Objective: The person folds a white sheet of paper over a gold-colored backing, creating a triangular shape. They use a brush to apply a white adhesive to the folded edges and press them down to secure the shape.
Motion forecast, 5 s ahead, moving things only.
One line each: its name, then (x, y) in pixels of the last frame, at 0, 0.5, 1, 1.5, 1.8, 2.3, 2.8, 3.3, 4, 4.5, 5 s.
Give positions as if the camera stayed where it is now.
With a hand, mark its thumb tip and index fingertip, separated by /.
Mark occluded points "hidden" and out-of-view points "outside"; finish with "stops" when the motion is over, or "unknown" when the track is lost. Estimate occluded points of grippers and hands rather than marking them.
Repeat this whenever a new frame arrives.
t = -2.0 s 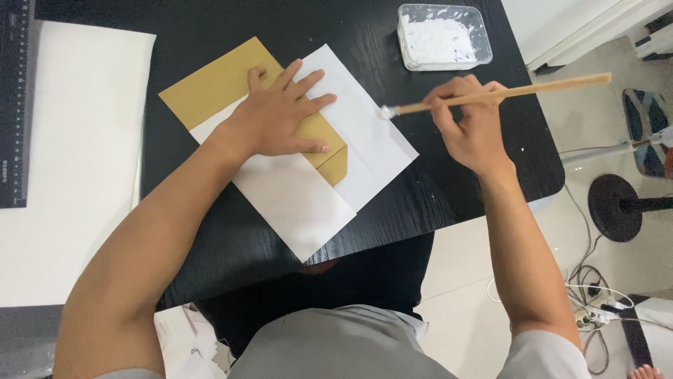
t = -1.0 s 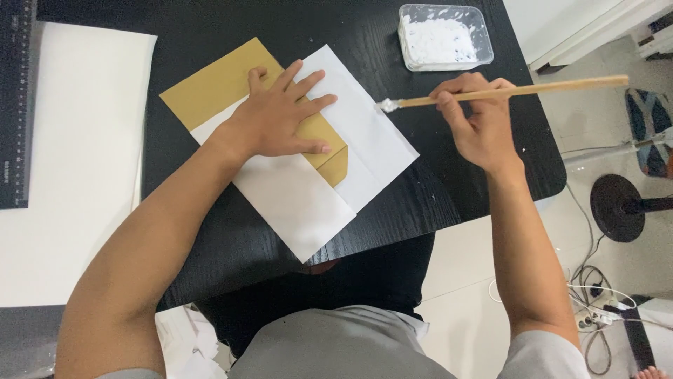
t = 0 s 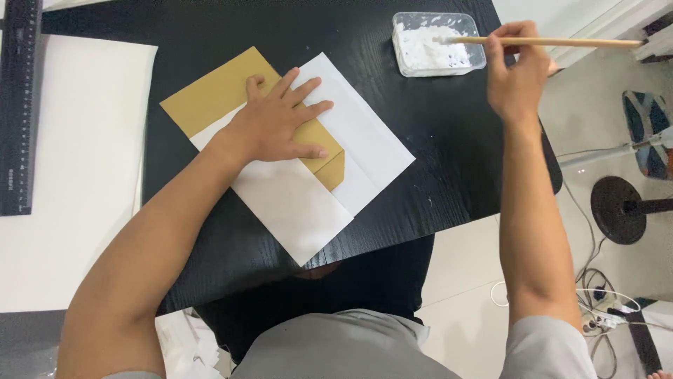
wooden glue brush: (538, 41) (483, 92) stops
white paper sheet: (311, 165) (311, 165) (311, 165) (311, 165) (311, 165) (311, 165) (311, 165) (308, 163) (322, 167) (331, 163) (340, 153)
gold-colored card backing: (257, 120) (257, 120) (257, 120) (257, 120) (257, 120) (257, 120) (257, 120) (257, 120) (267, 138) (277, 136) (292, 131)
left hand: (326, 150)/(330, 105) (328, 148)/(331, 107) (330, 149)/(311, 120) (329, 109)/(313, 105) (271, 140)/(257, 135) (256, 203)/(265, 187) (260, 203)/(272, 183) (259, 208)/(271, 187) (274, 217)/(285, 196) (285, 213)/(296, 192) (318, 223)/(319, 183)
right hand: (491, 36)/(493, 40) (464, 99)/(479, 79) (475, 144)/(500, 118) (406, 155)/(405, 147) (341, 154)/(338, 134) (333, 164)/(328, 151) (388, 195)/(389, 193) (389, 199)/(391, 174) (378, 102)/(377, 110) (385, 103)/(387, 105) (373, 103)/(374, 104)

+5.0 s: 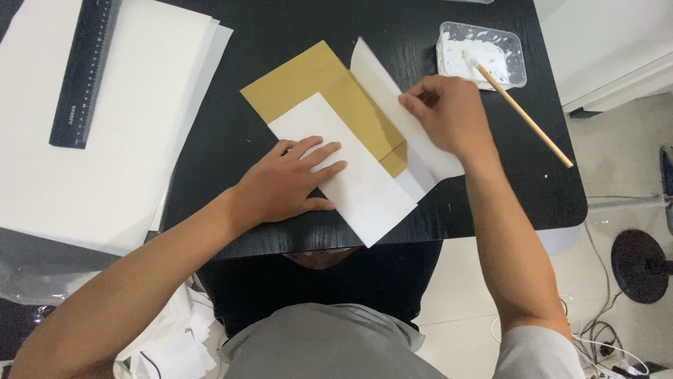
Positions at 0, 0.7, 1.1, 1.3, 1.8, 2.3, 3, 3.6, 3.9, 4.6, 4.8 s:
white paper sheet: (366, 144) (366, 149) (366, 148) (366, 148) (365, 149) (364, 149) (365, 149) (357, 145) (352, 145) (338, 165) (337, 164)
left hand: (334, 206)/(342, 169) (349, 199)/(357, 162) (349, 199)/(356, 161) (349, 199)/(357, 161) (348, 201)/(349, 149) (348, 200)/(349, 148) (344, 133)/(321, 97) (348, 149)/(347, 119) (338, 146)/(325, 99) (316, 152)/(309, 105) (313, 150)/(306, 101)
right hand: (408, 99)/(408, 100) (369, 136)/(372, 140) (369, 140)/(373, 144) (371, 139)/(374, 144) (367, 141)/(371, 145) (363, 149)/(364, 152) (354, 158)/(364, 136) (364, 221)/(394, 187) (394, 237)/(405, 218) (333, 119)/(327, 96) (331, 117)/(324, 92)

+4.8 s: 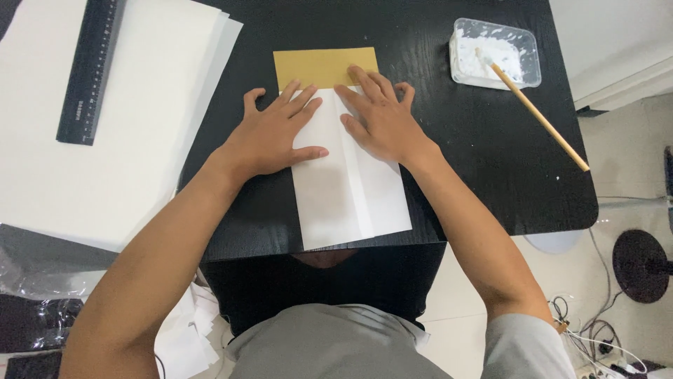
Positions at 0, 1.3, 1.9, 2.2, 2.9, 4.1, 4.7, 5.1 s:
white paper sheet: (346, 163) (340, 157) (339, 162) (339, 162) (339, 162) (329, 140) stops
gold-colored card backing: (335, 118) (330, 113) (329, 116) (330, 116) (330, 117) (309, 98) stops
left hand: (326, 150)/(318, 100) (322, 143)/(313, 95) (321, 146)/(314, 98) (321, 147)/(314, 99) (321, 139)/(315, 101) (310, 121)/(297, 85) stops
right hand: (344, 117)/(337, 91) (351, 136)/(347, 105) (330, 118)/(328, 93) (332, 115)/(333, 79) (336, 110)/(333, 84) (370, 176)/(361, 152) (375, 231)/(371, 207) (389, 231)/(387, 212)

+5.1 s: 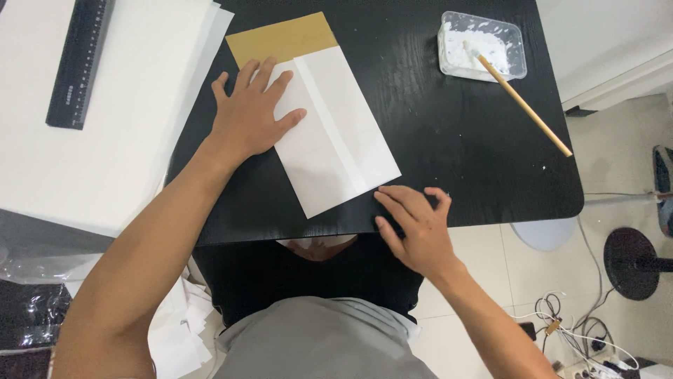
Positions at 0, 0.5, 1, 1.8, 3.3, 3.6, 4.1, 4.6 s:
white paper sheet: (325, 130) (326, 129) (325, 130) (323, 124) (319, 113) stops
gold-colored card backing: (302, 89) (302, 89) (302, 89) (300, 89) (312, 78) stops
left hand: (302, 109)/(287, 73) (303, 110)/(286, 77) (304, 112)/(289, 79) (304, 117)/(293, 88) (293, 119)/(286, 125) (290, 117)/(288, 120) (290, 119)/(286, 122) (308, 114)/(315, 93)
right hand: (378, 216)/(377, 197) (329, 239)/(337, 195) (321, 236)/(329, 190) (309, 217)/(325, 174) (367, 118)/(365, 113) (364, 120)/(365, 116) (363, 122)/(362, 120) (364, 128)/(361, 90)

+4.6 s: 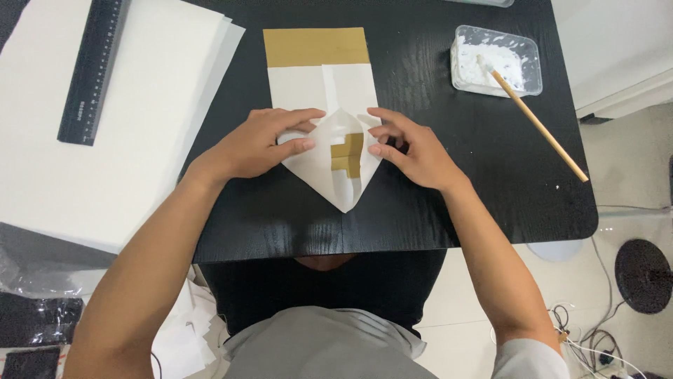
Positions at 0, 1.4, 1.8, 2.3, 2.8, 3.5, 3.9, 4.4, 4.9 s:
left hand: (316, 137)/(323, 113) (299, 148)/(296, 149) (300, 147)/(297, 147) (294, 155)/(293, 153) (331, 232)/(317, 189) (337, 245)/(338, 214) (336, 243)/(343, 219) (303, 173)/(299, 167) (303, 148)/(304, 147)
right hand: (372, 149)/(370, 111) (381, 170)/(378, 163) (373, 211)/(350, 212) (389, 181)/(368, 160) (387, 183)/(369, 160) (387, 197)/(362, 184) (378, 215)/(347, 221) (395, 183)/(375, 173) (379, 147)/(369, 140)

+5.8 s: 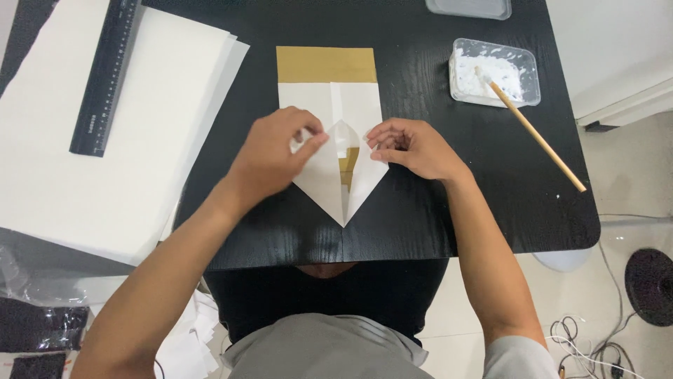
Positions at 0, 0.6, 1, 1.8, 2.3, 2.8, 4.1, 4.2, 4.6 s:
left hand: (324, 133)/(324, 131) (345, 124)/(355, 127) (328, 116)/(334, 106) (310, 146)/(316, 144) (310, 145)/(317, 145) (350, 150)/(370, 130) (344, 130)/(358, 131) (356, 134)/(366, 131) (370, 151)/(358, 135)
right hand: (372, 156)/(366, 136) (374, 160)/(367, 140) (372, 151)/(366, 146) (364, 148)/(361, 145) (361, 140)/(357, 132) (374, 159)/(367, 141) (373, 150)/(367, 146) (372, 150)/(366, 145) (373, 158)/(372, 155)

